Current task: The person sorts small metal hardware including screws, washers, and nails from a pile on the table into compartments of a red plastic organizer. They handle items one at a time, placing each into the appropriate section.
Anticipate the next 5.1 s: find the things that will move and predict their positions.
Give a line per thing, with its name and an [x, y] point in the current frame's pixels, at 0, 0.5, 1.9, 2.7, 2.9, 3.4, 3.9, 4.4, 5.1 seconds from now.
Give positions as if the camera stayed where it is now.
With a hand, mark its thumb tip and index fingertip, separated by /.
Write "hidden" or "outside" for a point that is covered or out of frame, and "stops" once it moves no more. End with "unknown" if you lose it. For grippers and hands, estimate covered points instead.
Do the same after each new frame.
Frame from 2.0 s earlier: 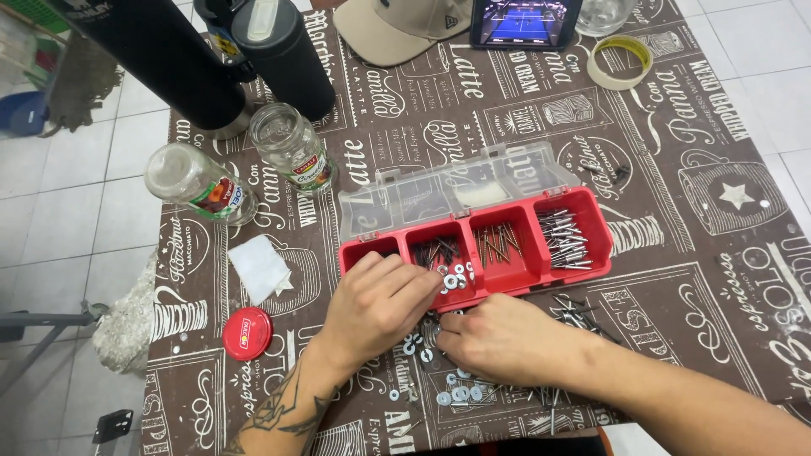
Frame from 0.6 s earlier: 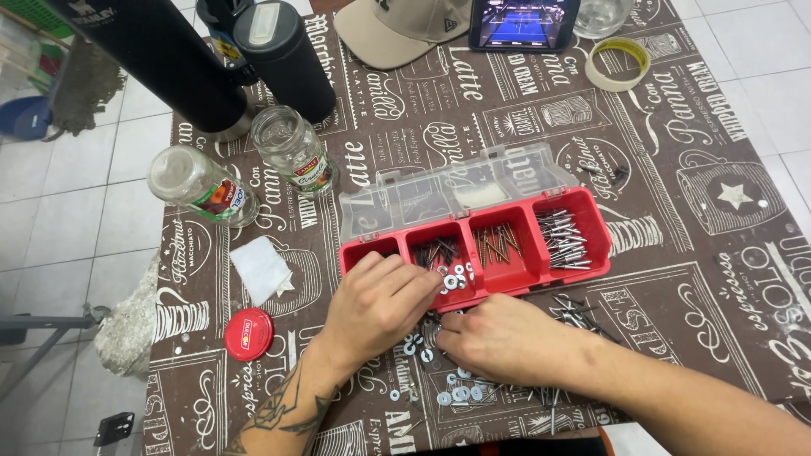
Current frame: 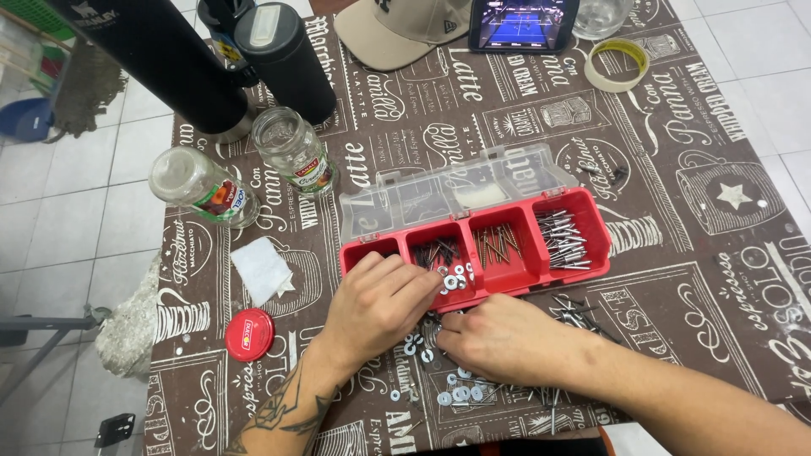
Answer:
silver nail: hidden hidden [449, 278] [573, 238] [562, 223] [556, 228] hidden hidden hidden
left hand: [441, 277]/[435, 279] [445, 287]/[441, 281] [442, 289]/[442, 288] [436, 279]/[433, 275] [436, 279]/[433, 275] [437, 276]/[431, 275] [435, 278]/[436, 275] [436, 274]/[430, 277] [431, 267]/[420, 272]
right hand: [462, 345]/[467, 347] [445, 348]/[455, 345] [462, 280]/[457, 277] [589, 240]/[589, 249] [576, 221]/[597, 236] [579, 218]/[585, 235] [565, 242]/[569, 241] [554, 250]/[570, 242] [569, 307]/[571, 327]

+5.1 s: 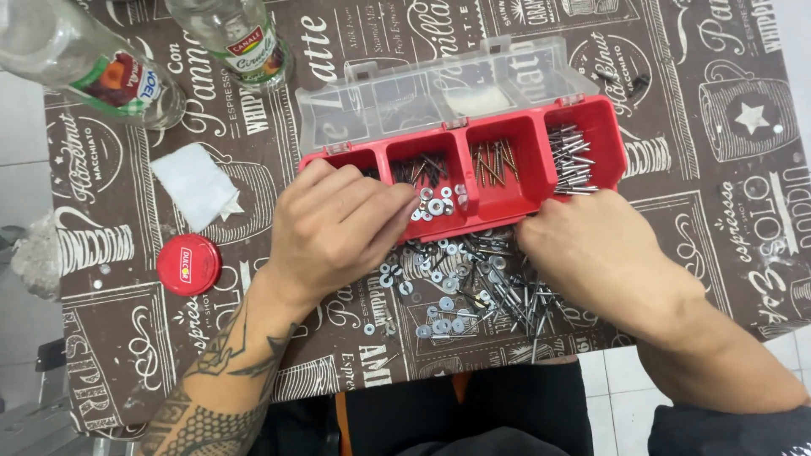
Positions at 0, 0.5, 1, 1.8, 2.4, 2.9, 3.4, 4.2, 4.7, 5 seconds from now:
silver bolt: hidden [517, 191] [591, 73] [641, 75] [652, 77] stops
small dark screw: hidden hidden hidden hidden [605, 263] [555, 209] [462, 138] [450, 141] [444, 149] [444, 145]
left hand: [421, 192]/[405, 198] [413, 194]/[404, 200] [612, 365]/[575, 354] [560, 449]/[557, 439] [396, 174]/[368, 227] [423, 136]/[399, 186] [453, 162]/[464, 141] [453, 166]/[462, 116] [434, 134]/[435, 115] [437, 131]/[433, 120]
right hand: [565, 240]/[564, 261] [515, 166]/[503, 168] [595, 72]/[582, 66] [651, 77]/[648, 70] [610, 271]/[623, 246] [566, 214]/[554, 207] [467, 142]/[467, 132] [461, 145]/[453, 131] [453, 155]/[449, 142] [455, 153]/[450, 146]

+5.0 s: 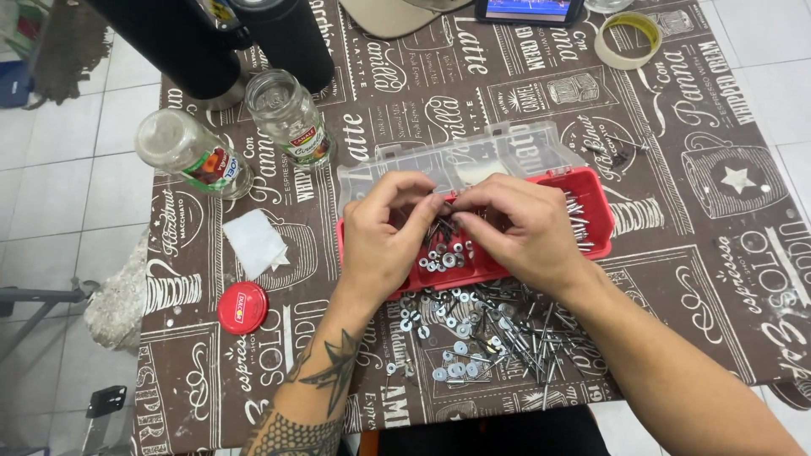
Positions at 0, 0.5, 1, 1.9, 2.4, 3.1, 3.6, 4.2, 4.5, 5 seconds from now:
small thick metal washer: hidden hidden hidden hidden hidden hidden [443, 319] [454, 247] [445, 241] [435, 261]
left hand: [442, 196]/[438, 188] [441, 196]/[436, 191] [440, 200]/[446, 193] [402, 187]/[400, 187] [401, 187]/[399, 195] [401, 188]/[397, 198] [410, 191]/[409, 198] [445, 257]/[450, 246] [433, 245]/[438, 248] [410, 200]/[414, 206]
right hand: [457, 212]/[452, 207] [467, 206]/[461, 203] [455, 220]/[448, 218] [423, 251]/[424, 246] [425, 249]/[428, 240] [455, 329]/[479, 319] [455, 329]/[470, 324] [462, 244]/[467, 243] [450, 239]/[454, 237] [433, 257]/[448, 254]

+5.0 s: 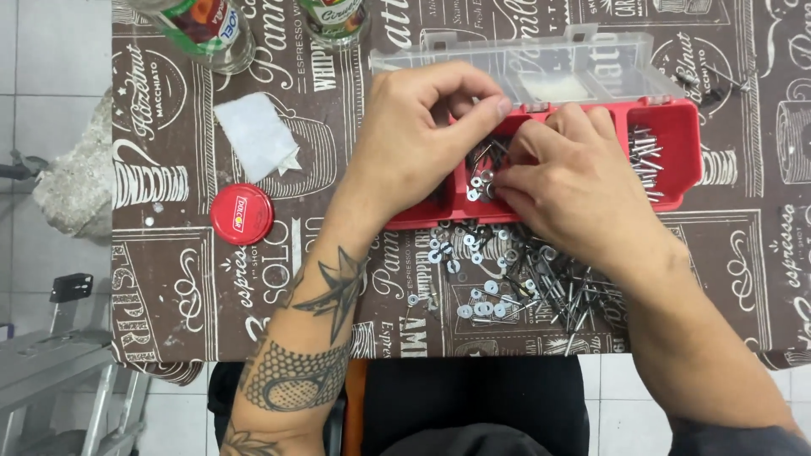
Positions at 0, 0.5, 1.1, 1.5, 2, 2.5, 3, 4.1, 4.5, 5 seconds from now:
short dark screw: hidden [439, 246] [482, 193] [534, 142] [543, 132] hidden hidden hidden hidden hidden
left hand: [505, 103]/[508, 113] [502, 99]/[504, 110] [529, 141]/[531, 144] [530, 139]/[538, 140] [535, 151]/[533, 146] [471, 67]/[460, 81] [474, 78]/[467, 93] [495, 76]/[484, 91] [482, 80]/[468, 97] [483, 84]/[471, 99]
right hand: [491, 183]/[508, 182] [472, 249]/[454, 252] [490, 192]/[493, 194] [528, 144]/[549, 131] [551, 122]/[555, 123] [474, 136]/[509, 153] [463, 213]/[480, 203] [507, 199]/[503, 195] [503, 138]/[517, 163] [435, 275]/[439, 277]

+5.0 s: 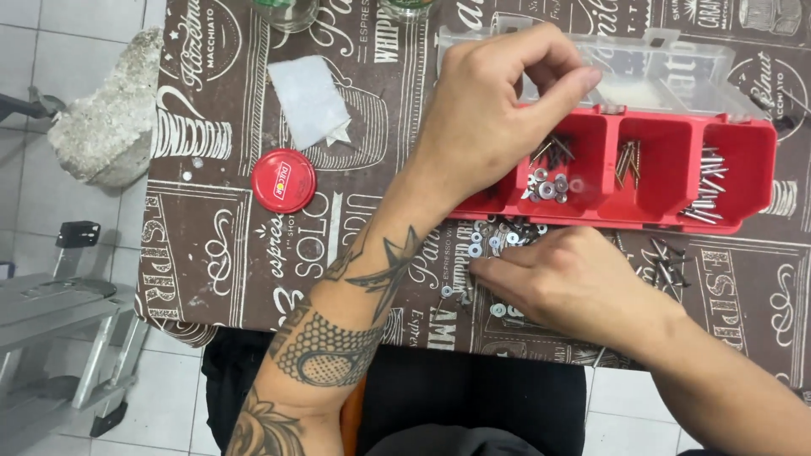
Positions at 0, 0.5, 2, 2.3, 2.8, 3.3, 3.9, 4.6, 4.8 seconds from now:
small silver washer: hidden hidden hidden hidden hidden [506, 243] [576, 215] [574, 174] [563, 184]
left hand: [596, 75]/[576, 89] [600, 71]/[578, 90] [613, 93]/[601, 100] [614, 94]/[605, 100] [617, 96]/[608, 102] [611, 89]/[610, 97] [632, 132]/[642, 133] [603, 120]/[629, 115] [606, 121]/[615, 122]
right hand: [484, 270]/[488, 272] [506, 265]/[514, 276] [484, 252]/[481, 240] [484, 251]/[495, 243] [496, 260]/[511, 269] [522, 272]/[510, 262] [577, 222]/[576, 214] [587, 172]/[586, 171] [571, 177]/[586, 193]

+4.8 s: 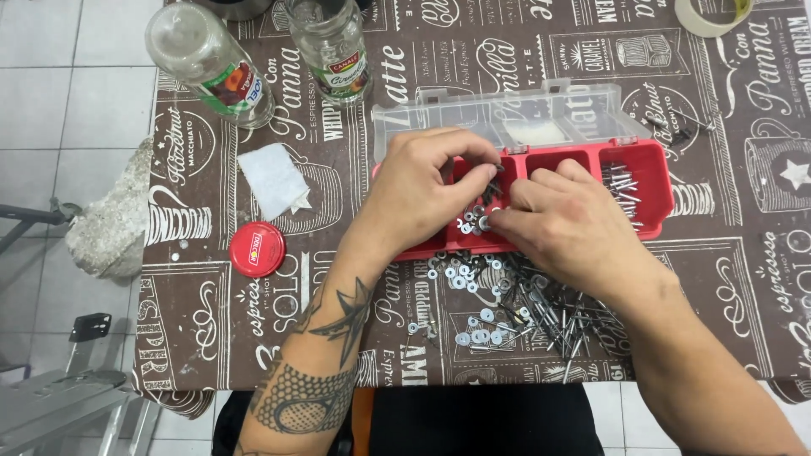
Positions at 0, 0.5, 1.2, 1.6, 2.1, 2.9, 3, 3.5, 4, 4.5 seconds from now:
small silver washer: [487, 219] [504, 189] [476, 225] hidden hidden hidden hidden hidden hidden hidden
thin black nail: hidden hidden hidden hidden hidden hidden hidden [477, 265] [516, 182] [441, 170]
left hand: [491, 167]/[499, 167] [499, 187]/[506, 188] [484, 155]/[489, 160] [474, 158]/[475, 166] [478, 159]/[475, 165] [478, 160]/[474, 167] [480, 160]/[476, 167] [493, 169]/[496, 175] [505, 182]/[507, 178] [446, 173]/[446, 170]
right hand: [492, 213]/[507, 224] [508, 190]/[512, 183] [480, 227]/[495, 229] [488, 269]/[480, 273] [465, 283]/[471, 281] [495, 294]/[464, 275] [496, 288]/[482, 292] [483, 262]/[481, 262] [531, 192]/[532, 183] [531, 184]/[526, 166]

